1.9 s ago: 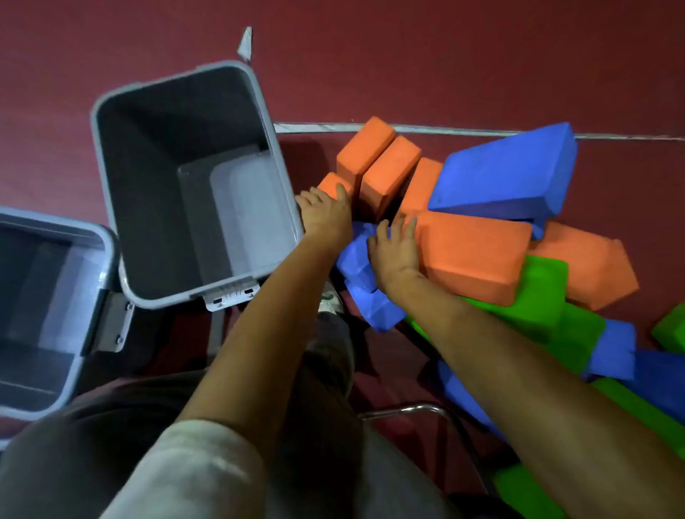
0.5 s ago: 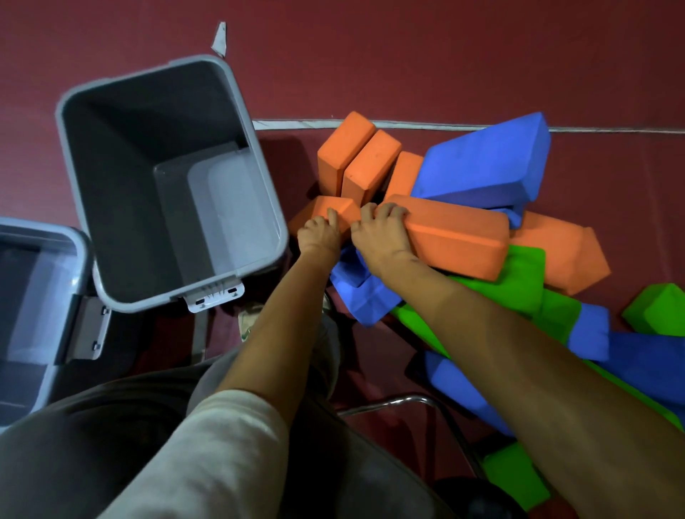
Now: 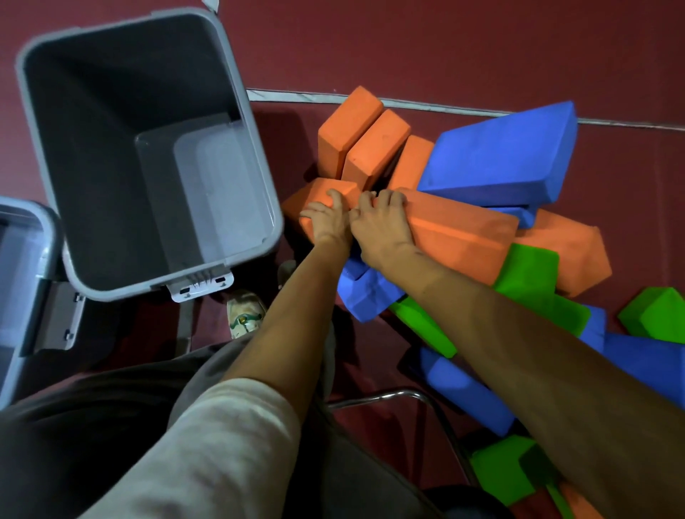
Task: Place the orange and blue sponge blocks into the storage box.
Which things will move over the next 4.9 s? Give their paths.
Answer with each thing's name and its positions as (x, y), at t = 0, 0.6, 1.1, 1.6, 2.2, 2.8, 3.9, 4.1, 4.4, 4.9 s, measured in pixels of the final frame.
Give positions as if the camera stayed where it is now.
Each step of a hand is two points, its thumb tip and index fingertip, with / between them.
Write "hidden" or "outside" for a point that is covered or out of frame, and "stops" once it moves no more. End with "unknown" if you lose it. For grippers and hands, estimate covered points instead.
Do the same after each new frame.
orange sponge block: (326, 203) (360, 161) (251, 138) (15, 126) (26, 72) (95, 78) (115, 96) stops
orange sponge block: (455, 235) (479, 211) (400, 178) (199, 97) (130, 54) (165, 67) (175, 89) (174, 88) stops
left hand: (353, 224)/(346, 195) (365, 180)/(344, 111) (255, 169)/(255, 56) (21, 150)/outside (65, 102)/(4, 19) (88, 100)/(83, 42) (94, 111)/(94, 54) (118, 138)/(94, 64) (123, 132)/(97, 59) (116, 123)/(95, 55)
right hand: (365, 235)/(363, 209) (397, 194)/(406, 156) (430, 201)/(435, 92) (248, 105)/outside (179, 79)/(123, 7) (195, 84)/(158, 31) (204, 95)/(169, 52) (200, 109)/(166, 49) (198, 115)/(163, 46) (192, 106)/(161, 46)

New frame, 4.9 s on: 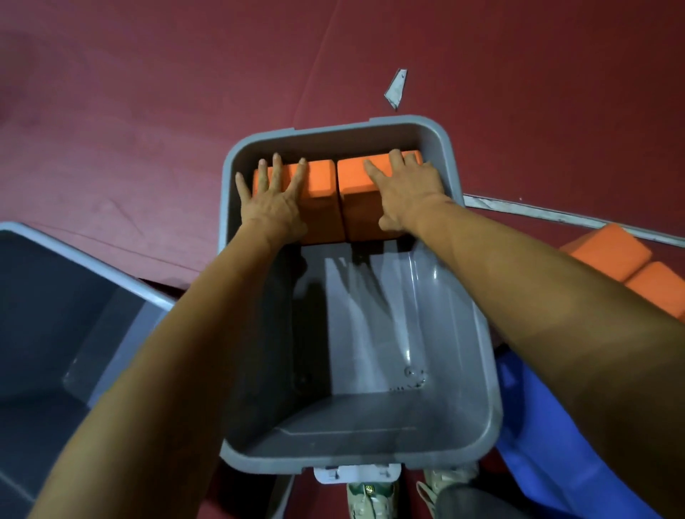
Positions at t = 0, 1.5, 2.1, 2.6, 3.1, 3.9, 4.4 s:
blue sponge block: outside outside outside outside outside outside (661, 270)

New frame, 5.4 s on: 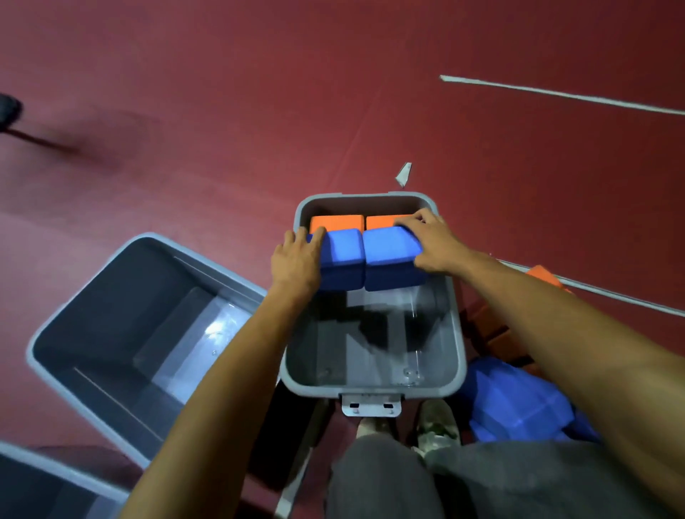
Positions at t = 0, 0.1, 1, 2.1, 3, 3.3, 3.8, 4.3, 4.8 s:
orange sponge block: (542, 278) (542, 278) (542, 278) (542, 278) (542, 278) (542, 278) (542, 278) (528, 282) (529, 291)
orange sponge block: (545, 325) (545, 325) (545, 325) (545, 325) (545, 325) (545, 325) (545, 325) (543, 311) (559, 317)
left hand: (307, 270)/(317, 230) (317, 266)/(326, 228) (319, 267)/(329, 237) (530, 314)/(517, 256) (664, 388)/(647, 330) (602, 356)/(591, 318) (537, 307)/(539, 279) (530, 305)/(517, 281) (524, 321)/(517, 287)
right hand: (422, 258)/(397, 226) (426, 261)/(401, 226) (402, 269)/(396, 234) (542, 321)/(556, 262) outside (618, 367)/(628, 348) (564, 316)/(591, 317) (536, 306)/(582, 303) (529, 319)/(593, 314)

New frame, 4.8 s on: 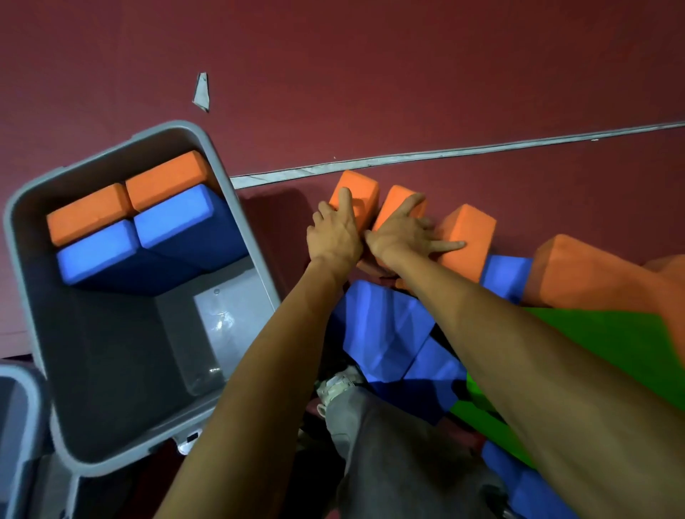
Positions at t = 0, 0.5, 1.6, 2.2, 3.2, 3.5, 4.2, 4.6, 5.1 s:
orange sponge block: (355, 199) (321, 211) outside (80, 334) (152, 281) (122, 294) stops
orange sponge block: (395, 216) (393, 215) (22, 394) (130, 318) (187, 265) (178, 276) (210, 281) stops
left hand: (361, 237)/(340, 200) (314, 249)/(289, 201) outside (13, 397)/outside (97, 308)/(95, 273) (148, 279)/(111, 236) (300, 231)/(250, 154) (504, 266)/(500, 173) (595, 345)/(576, 274)
right hand: (363, 234)/(427, 197) (380, 233)/(420, 190) (65, 368)/outside (162, 320)/(105, 271) (216, 266)/(186, 240) (182, 268)/(174, 232) (298, 233)/(328, 164) (490, 284)/(511, 218) (566, 337)/(589, 292)

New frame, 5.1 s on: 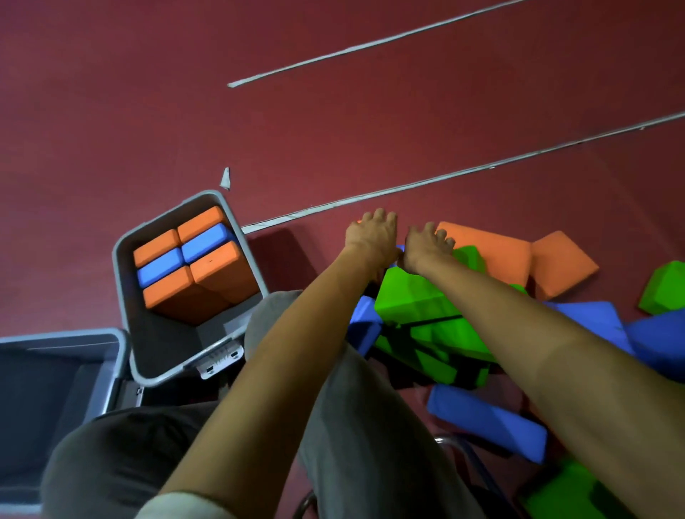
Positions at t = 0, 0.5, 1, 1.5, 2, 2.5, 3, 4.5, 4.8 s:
orange sponge block: (366, 245) (366, 245) (366, 245) (369, 244) (374, 224) (327, 203) (223, 223) (185, 308) (188, 308)
green sponge block: (420, 293) (420, 293) (427, 296) (417, 283) (427, 257) (393, 211) (301, 209) (232, 280) (236, 284)
left hand: (401, 250)/(389, 219) (409, 258)/(392, 236) (375, 269)/(377, 245) (365, 267)/(372, 263) (361, 250)/(352, 218) (311, 237)/(298, 192) (194, 254)/(183, 194) (165, 330)/(159, 305) (164, 327)/(159, 310)
right hand: (399, 255)/(414, 233) (408, 262)/(416, 244) (414, 261)/(462, 252) (403, 241)/(442, 230) (396, 233)/(431, 219) (379, 228)/(381, 171) (290, 238)/(263, 184) (221, 296)/(195, 273) (223, 303)/(212, 264)

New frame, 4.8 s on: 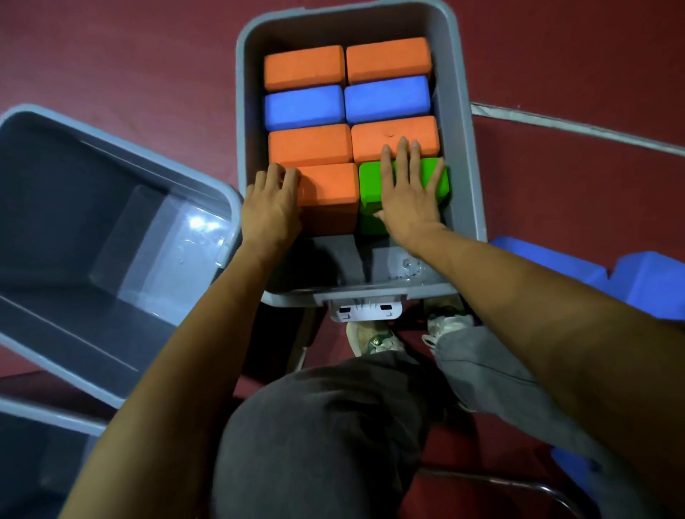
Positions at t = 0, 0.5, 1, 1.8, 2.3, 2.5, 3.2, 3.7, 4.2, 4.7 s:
blue sponge block: (586, 308) (586, 308) (586, 308) (586, 308) (586, 308) (586, 308) (591, 293) (551, 264) (572, 264) outside
blue sponge block: (585, 362) (585, 362) (585, 362) (585, 362) (585, 362) (585, 362) (585, 362) (577, 325) (584, 321) outside
left hand: (290, 213)/(289, 183) (311, 199)/(297, 160) (404, 154)/(363, 71) outside outside outside (583, 319)/(595, 303) (524, 284)/(548, 257) (544, 289)/(565, 257) (645, 264)/outside
right hand: (376, 214)/(393, 149) (373, 208)/(383, 143) (428, 183)/(459, 88) outside outside outside (588, 351)/(605, 318) (577, 306)/(597, 295) (584, 294)/(618, 293) outside

